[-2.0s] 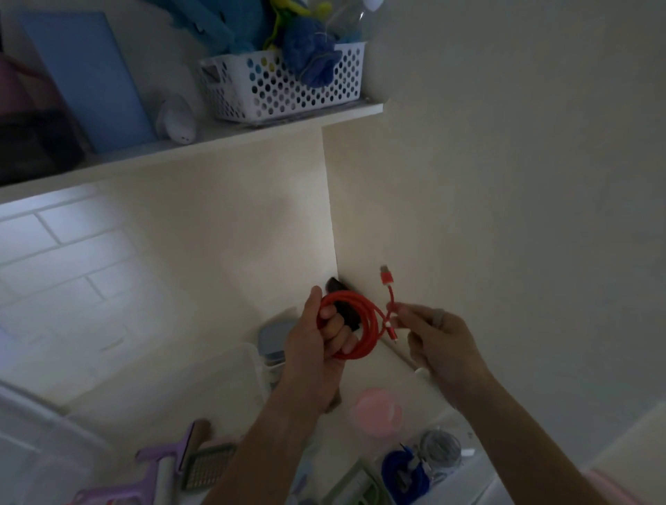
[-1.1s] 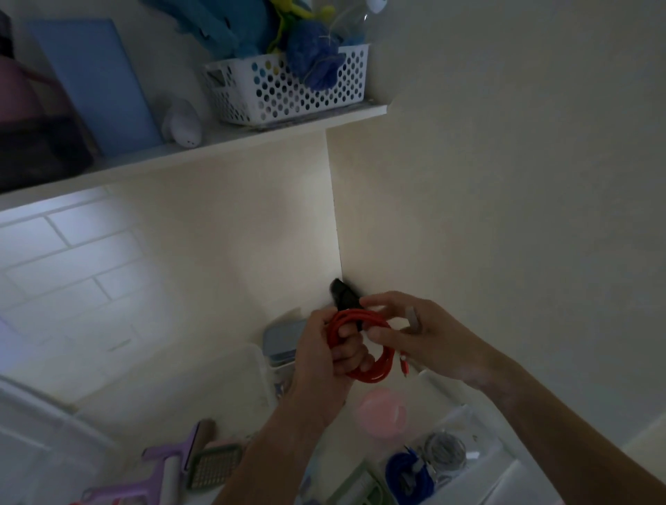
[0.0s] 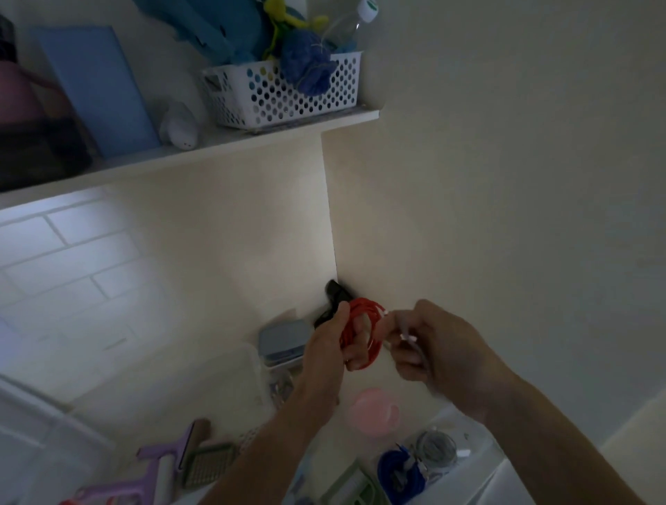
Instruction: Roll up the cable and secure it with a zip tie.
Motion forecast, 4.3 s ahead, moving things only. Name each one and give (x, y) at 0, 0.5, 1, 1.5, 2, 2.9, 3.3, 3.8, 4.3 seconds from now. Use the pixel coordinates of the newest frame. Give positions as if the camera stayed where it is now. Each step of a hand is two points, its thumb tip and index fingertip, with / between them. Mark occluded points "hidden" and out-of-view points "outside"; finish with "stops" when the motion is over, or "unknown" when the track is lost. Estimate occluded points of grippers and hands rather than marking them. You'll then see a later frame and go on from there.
red coiled cable: (362, 331) (359, 322) (350, 309) (359, 307) (377, 300) (383, 299) (364, 294) (360, 314) (380, 338)
grey cable tie strap: (413, 346) (426, 385) (388, 318) (376, 306) (376, 273) (376, 295) (376, 305) (369, 306) (379, 331)
left hand: (347, 301)/(362, 337) (390, 324)/(388, 316) (366, 300)/(368, 294) (349, 275)/(364, 310) (367, 287)/(376, 320) (383, 277)/(394, 292) (362, 273)/(370, 296) (372, 306)/(359, 334) (378, 325)/(371, 344)
right hand: (401, 326)/(379, 338) (392, 340)/(380, 345) (400, 322)/(385, 325) (387, 314)/(392, 323) (380, 297)/(384, 315) (383, 302)/(374, 309) (391, 319)/(369, 314) (397, 344)/(376, 333) (381, 307)/(371, 299)

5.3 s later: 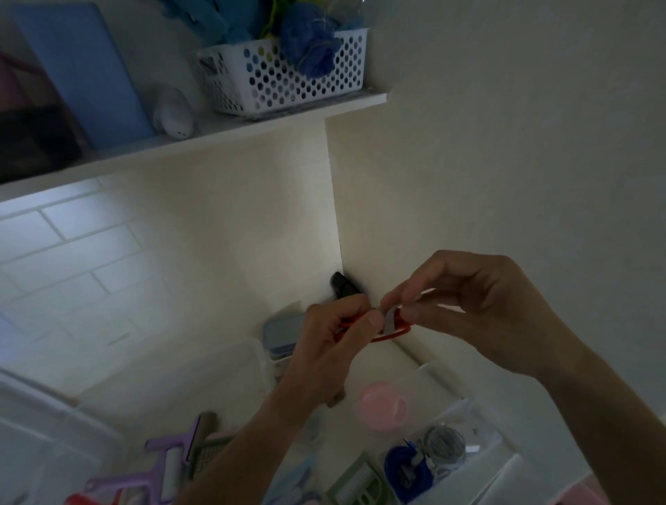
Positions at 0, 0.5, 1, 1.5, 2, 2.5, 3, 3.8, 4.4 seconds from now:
red coiled cable: (377, 326) (379, 327) (363, 315) (364, 324) (374, 339) (368, 363) (382, 359) (400, 357) (390, 333)
grey cable tie strap: (390, 321) (396, 318) (382, 308) (401, 312) (411, 330) (396, 322) (396, 321) (394, 320) (389, 302)
left hand: (380, 308)/(366, 337) (382, 312)/(365, 338) (374, 296)/(377, 323) (383, 295)/(377, 332) (382, 312)/(387, 347) (389, 350)/(372, 368) (397, 325)/(400, 356) (389, 303)/(378, 345) (384, 293)/(381, 326)
right hand: (408, 310)/(407, 301) (405, 297)/(411, 289) (400, 300)/(408, 289) (387, 324)/(386, 313) (402, 337)/(400, 331) (398, 345)/(395, 343) (392, 324)/(378, 328) (388, 338)/(404, 337) (405, 308)/(403, 306)

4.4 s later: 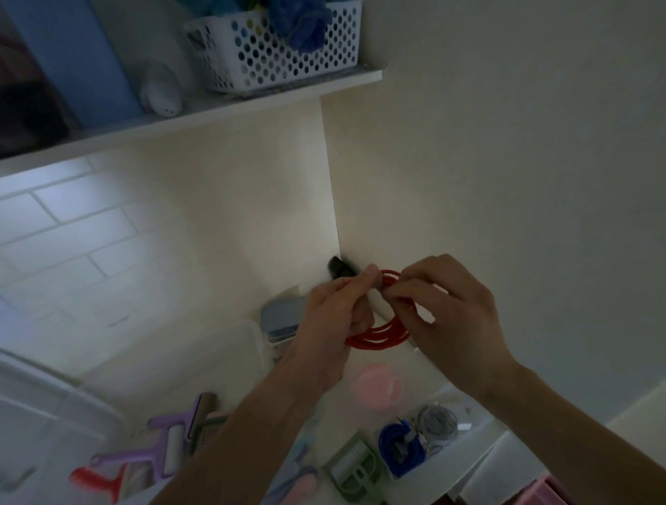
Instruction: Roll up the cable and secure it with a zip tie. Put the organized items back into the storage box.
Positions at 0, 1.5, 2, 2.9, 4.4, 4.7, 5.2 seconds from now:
red coiled cable: (379, 311) (457, 401) (456, 402) stops
grey cable tie strap: (379, 281) (458, 389) (452, 392) hidden hidden hidden hidden
left hand: (374, 273)/(370, 304) (438, 396)/(441, 395) (453, 416)/(446, 409) (365, 403)/(347, 396) (403, 461)/(411, 426) (406, 459)/(416, 427) (419, 453)/(425, 418)
right hand: (395, 287)/(393, 285) (473, 403)/(473, 398) (475, 407)/(468, 409) (448, 370)/(422, 344) (477, 442)/(449, 395) (475, 438)/(447, 390) (456, 446)/(429, 397)

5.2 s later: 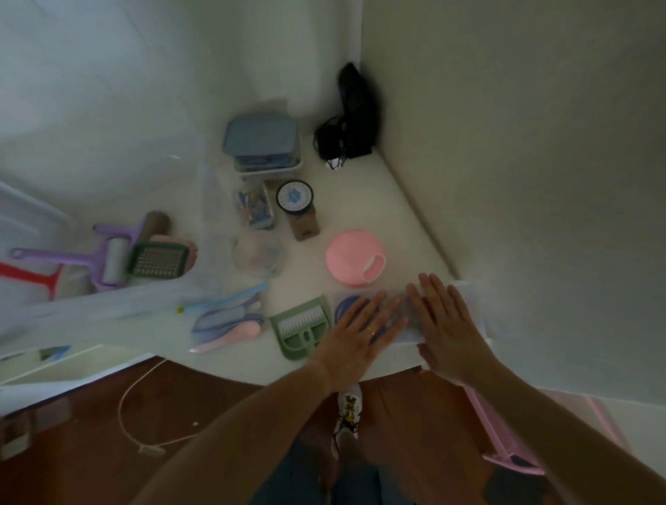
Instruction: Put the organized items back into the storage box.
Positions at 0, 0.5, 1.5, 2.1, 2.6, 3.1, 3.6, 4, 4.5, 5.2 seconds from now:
bunch of purple and red lint rollers: (112, 255) (112, 255) (112, 255) (104, 265) (75, 268) (71, 283) (71, 290) (55, 285) (82, 289) (87, 289)
left hand: (376, 340)/(398, 310) (297, 325)/(299, 293) (22, 253)/(30, 231) (60, 260)/(67, 250) (31, 280)/(38, 266) outside (12, 293)/(3, 291) (23, 270)/(51, 251) (53, 294)/(77, 263) (64, 287)/(81, 269)
right hand: (423, 344)/(414, 288) (346, 328)/(351, 286) (79, 249)/(96, 233) (106, 242)/(127, 225) (83, 248)/(74, 244) (97, 272)/(87, 256) (82, 273)/(107, 264) (117, 288)/(123, 287) (135, 274)/(141, 232) (154, 290)/(158, 233)

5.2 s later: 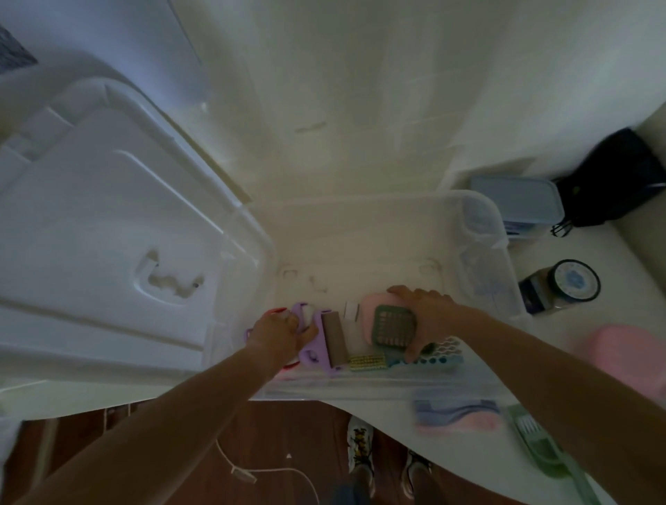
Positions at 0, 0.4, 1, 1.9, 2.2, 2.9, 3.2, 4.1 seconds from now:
clear lidded cable box: outside outside outside outside outside outside outside (481, 253)
bunch of purple and red lint rollers: (312, 339) (314, 328) (385, 240) outside (663, 295) (616, 298) stops
green and pink soap dishes with grid: (394, 326) (391, 331) (542, 266) outside outside outside stops
left hand: (301, 338)/(307, 316) (290, 328)/(322, 303) (293, 299)/(372, 237) outside outside outside outside (444, 330)/(486, 204)
right hand: (405, 364)/(388, 290) (391, 352)/(390, 305) (515, 267)/(536, 250) outside outside outside outside (557, 310)/(532, 185)

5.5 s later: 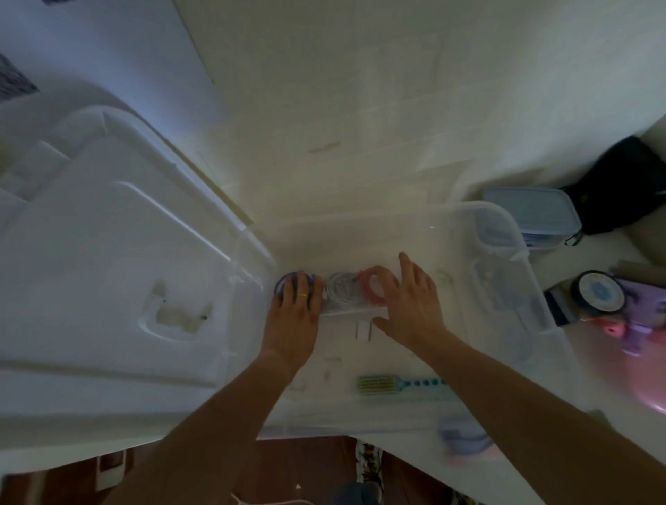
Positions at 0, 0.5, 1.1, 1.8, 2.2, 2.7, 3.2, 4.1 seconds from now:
clear lidded cable box: (339, 293) (362, 297) stops
container with grey-blue lid: (531, 216) (531, 216) (526, 214) outside (385, 311) (386, 334) (453, 297) (447, 287)
left hand: (308, 325)/(310, 285) (511, 233)/(492, 198) (510, 205)/(484, 215) (631, 99)/(587, 128) (343, 322)/(337, 324) (364, 348)/(347, 347) (470, 329)/(451, 328) (347, 298)/(347, 303)
right hand: (375, 320)/(382, 271) (544, 224)/(549, 203) (549, 204)/(559, 189) outside (417, 297)/(425, 264) (404, 334)/(414, 320) (439, 275)/(427, 253) (466, 342)/(434, 288)

